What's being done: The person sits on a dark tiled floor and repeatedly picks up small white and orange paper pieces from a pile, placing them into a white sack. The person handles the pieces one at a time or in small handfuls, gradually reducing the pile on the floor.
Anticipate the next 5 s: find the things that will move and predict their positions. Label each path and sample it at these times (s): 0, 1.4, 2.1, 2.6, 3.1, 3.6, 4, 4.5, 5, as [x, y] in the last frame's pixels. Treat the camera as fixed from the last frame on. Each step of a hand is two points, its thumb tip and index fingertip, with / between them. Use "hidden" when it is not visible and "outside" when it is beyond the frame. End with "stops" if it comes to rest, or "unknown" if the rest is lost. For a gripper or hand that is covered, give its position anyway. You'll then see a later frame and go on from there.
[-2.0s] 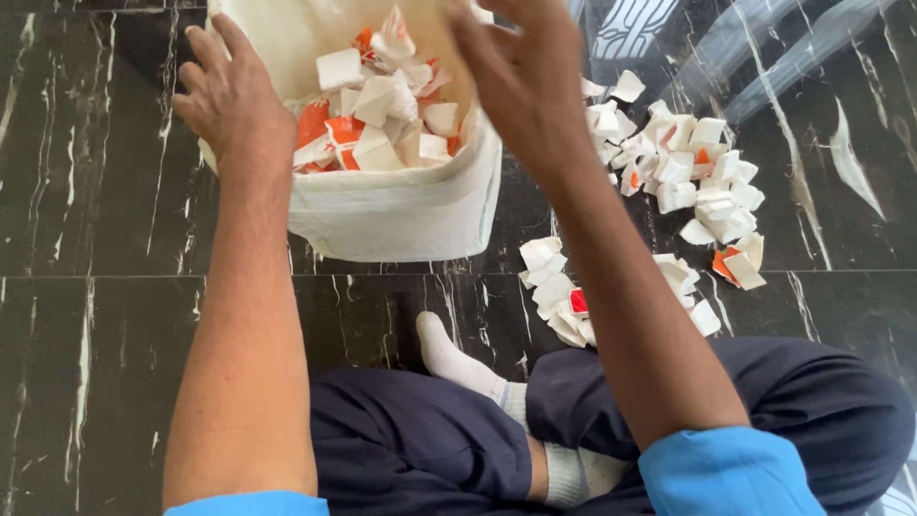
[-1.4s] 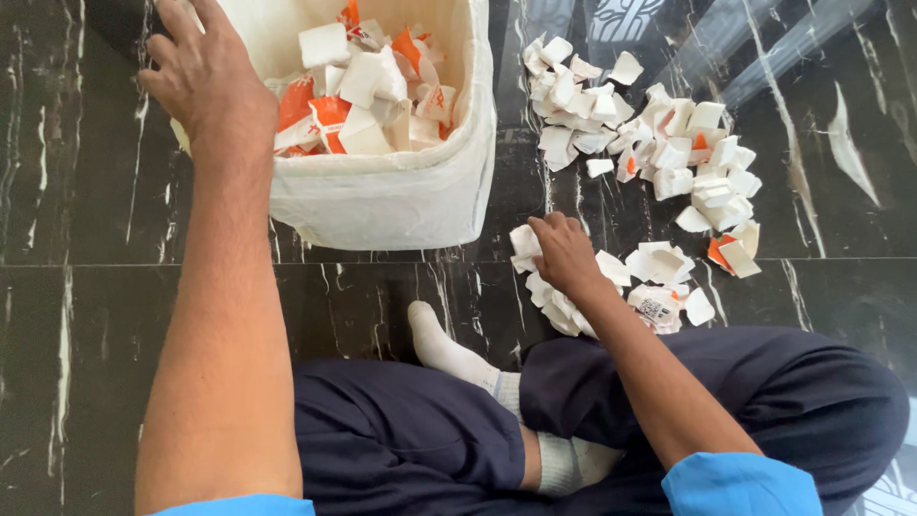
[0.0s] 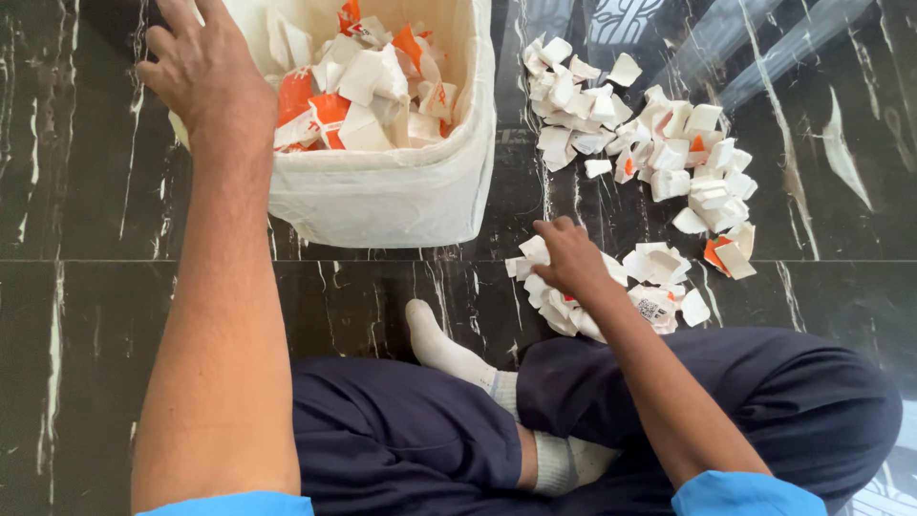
red paper piece: [567, 297] [567, 297] [567, 297] [567, 297] [567, 297] [567, 297] [567, 297] [567, 297] [574, 257]
large rounded white paper piece: [550, 286] [550, 286] [550, 286] [550, 286] [550, 286] [550, 286] [550, 286] [550, 286] [545, 258]
white paper scrap: [534, 251] [538, 65] hidden hidden hidden hidden hidden hidden hidden
notched white paper piece: hidden [555, 217] [552, 225] outside [320, 42] stops
small square white paper piece: [517, 267] [517, 267] [517, 267] [517, 267] [517, 267] [521, 243] [569, 43] hidden hidden
left hand: [242, 94]/outside [251, 97]/outside [250, 97]/outside [253, 98]/outside [251, 97]/outside [255, 103]/outside [249, 90]/outside [254, 90]/[217, 6] [258, 91]/[227, 12]
right hand: [536, 267]/[539, 223] [546, 73]/[547, 69] [557, 236]/[562, 215] [461, 10]/outside [529, 189]/[533, 171] [517, 245]/[525, 238] [550, 78]/[544, 75] [558, 221]/[568, 202] [562, 292]/[594, 250]

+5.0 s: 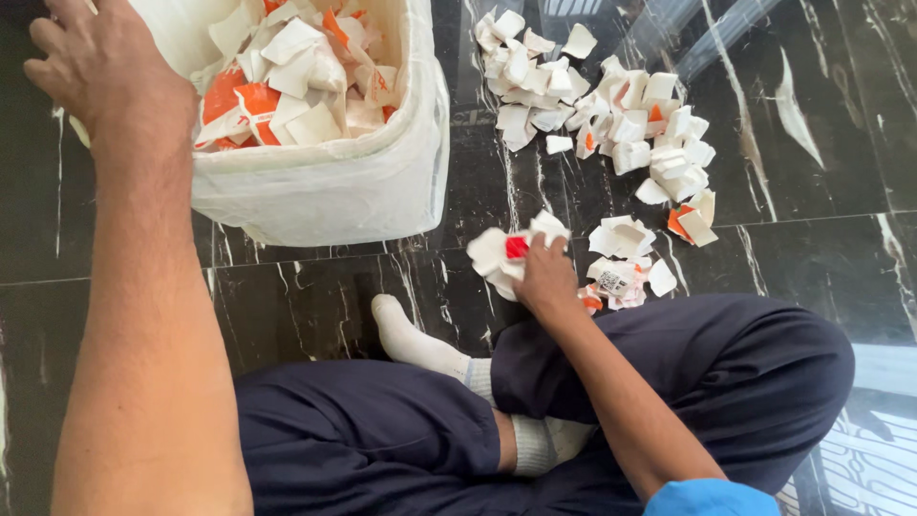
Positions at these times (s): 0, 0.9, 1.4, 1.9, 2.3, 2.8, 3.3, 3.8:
red paper piece: [517, 247] [471, 237] stops
large rounded white paper piece: [487, 249] [447, 234] stops
curved white paper piece: [549, 228] [519, 163] [284, 24] stops
broad white paper piece: hidden [491, 208] [491, 208] [491, 206] [510, 157] [352, 35] outside [344, 48]
left hand: [156, 93]/[102, 8] [146, 100]/[76, 2] [141, 97]/outside [151, 100]/outside [145, 94]/outside [160, 104]/outside [149, 98]/outside [151, 95]/outside
right hand: [514, 281]/[542, 237] [528, 147]/[525, 149] [462, 54]/[466, 44] [493, 230]/[498, 209] [516, 158]/[521, 151] outside/[383, 17] outside [490, 88]/[483, 79]

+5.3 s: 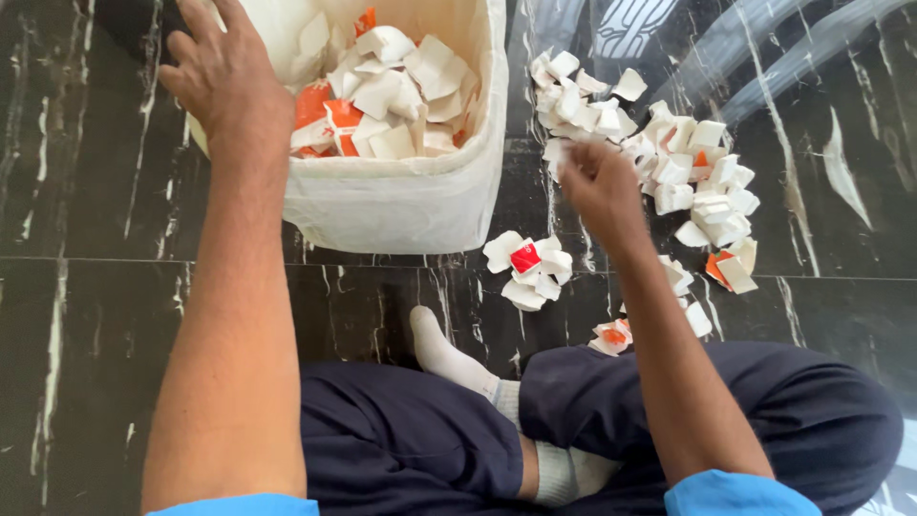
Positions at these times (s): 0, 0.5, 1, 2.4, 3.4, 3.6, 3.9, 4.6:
red paper piece: [524, 258] [524, 258] [524, 258] [524, 258] [524, 258] [524, 258] [537, 249] [552, 64]
right hand: [564, 166]/[566, 153] [551, 263]/[560, 240] [566, 248]/[578, 247] [557, 257]/[562, 239] outside [543, 55]/[540, 48] [539, 240]/[541, 207] [564, 72]/[562, 64]

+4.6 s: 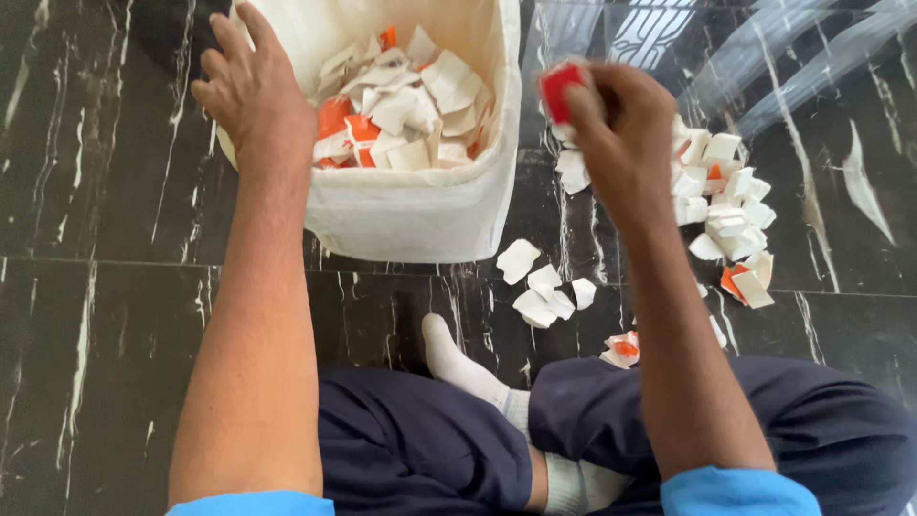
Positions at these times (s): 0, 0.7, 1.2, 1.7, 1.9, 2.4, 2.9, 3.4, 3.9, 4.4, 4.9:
large rounded white paper piece: [517, 259] [517, 259] [518, 260] [452, 24] [391, 44] [391, 44] [391, 44] [391, 44] [391, 44] [391, 44] hidden
small white paper piece: [583, 292] [583, 292] [583, 292] [583, 292] [583, 292] [581, 293] [620, 220] [346, 60] hidden hidden hidden
white paper scrap: [543, 280] [543, 280] [543, 280] [543, 280] [543, 280] [543, 280] [543, 280] [543, 280] [546, 280] [573, 243] [365, 49]
left hand: [284, 109]/[235, 1] [286, 110]/[238, 9] [293, 117]/[238, 11] [286, 113]/[234, 8] [286, 112]/[230, 10] [290, 114]/[254, 31] [286, 112]/[243, 16] [289, 112]/[237, 4] [290, 121]/[258, 40] [287, 108]/[236, 6] [288, 119]/[233, 14]
right hand: [573, 95]/[572, 87] [536, 244]/[543, 216] [534, 249]/[533, 234] [481, 43]/outside [529, 67]/[530, 43] [575, 306]/[579, 276] [614, 221]/[616, 209] [495, 31]/outside [543, 290]/[567, 263] [577, 240]/[581, 229] [476, 29]/outside

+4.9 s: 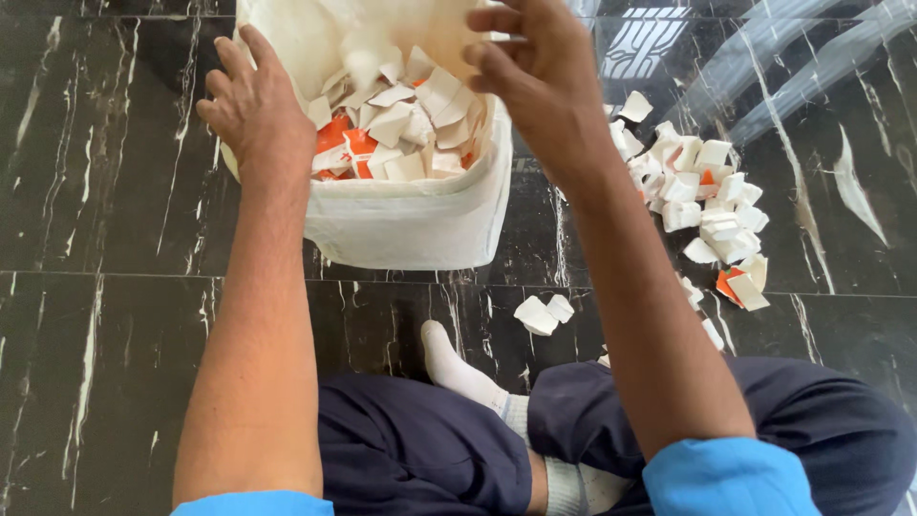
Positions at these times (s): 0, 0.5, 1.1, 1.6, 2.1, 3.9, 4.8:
small white paper piece: [560, 308] [559, 309] [583, 262] hidden hidden hidden hidden
square white paper piece: hidden hidden hidden hidden hidden [615, 276] [577, 247]
left hand: [290, 128]/[238, 26] [291, 125]/[262, 49] [297, 121]/[241, 18] [300, 130]/[248, 25] stops
right hand: [473, 42]/outside [556, 308]/[569, 283] [588, 256]/[584, 255] [502, 57]/[501, 30] [540, 318]/[565, 288] [621, 282]/[627, 267] [604, 247]/[615, 266]

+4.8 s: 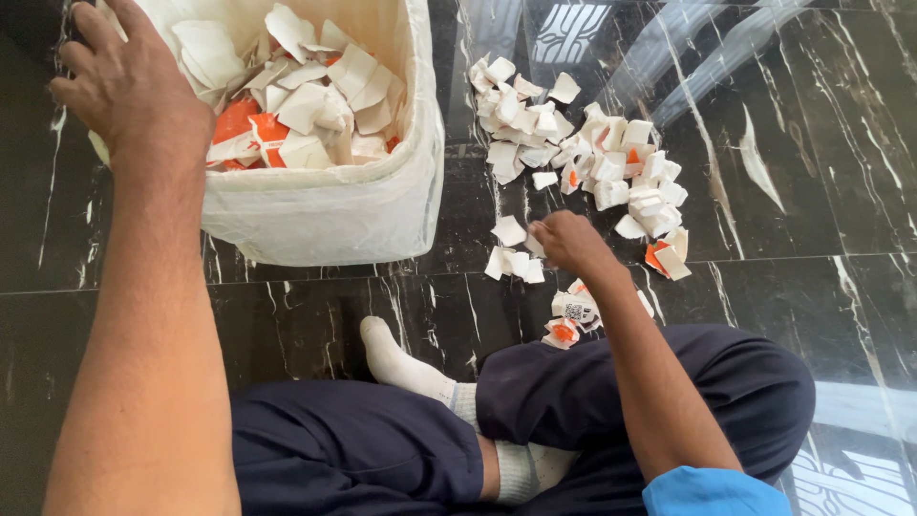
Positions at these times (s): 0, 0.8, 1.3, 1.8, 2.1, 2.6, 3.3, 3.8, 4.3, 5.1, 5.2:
square white paper piece: [509, 229] [509, 229] [487, 227] [509, 182] [389, 12] [272, 92] [272, 92] [272, 92] [272, 92] hidden hidden
white paper scrap: [536, 241] [325, 69] stops
folded white paper piece: [516, 262] [516, 262] [516, 262] [516, 262] [516, 262] [511, 266] [479, 120] [288, 137] hidden hidden hidden
small white paper piece: [533, 271] [533, 271] [533, 271] [533, 271] [533, 271] [533, 271] [533, 271] [533, 271] [503, 276] hidden hidden
left hand: [193, 120]/outside [176, 113]/[104, 4] [184, 117]/outside [184, 115]/outside [184, 115]/outside [207, 120]/outside [193, 119]/outside [191, 108]/outside [191, 109]/outside [196, 113]/outside [205, 114]/outside
right hand: [533, 226]/[545, 245] [506, 91]/[510, 76] [486, 249]/[494, 214] [517, 174]/[518, 185] [431, 32]/[415, 7] [511, 280]/[511, 246] [492, 124]/[485, 113] [510, 263]/[520, 237] [520, 257]/[518, 252] [473, 173]/[479, 159] [476, 246]/[487, 211]

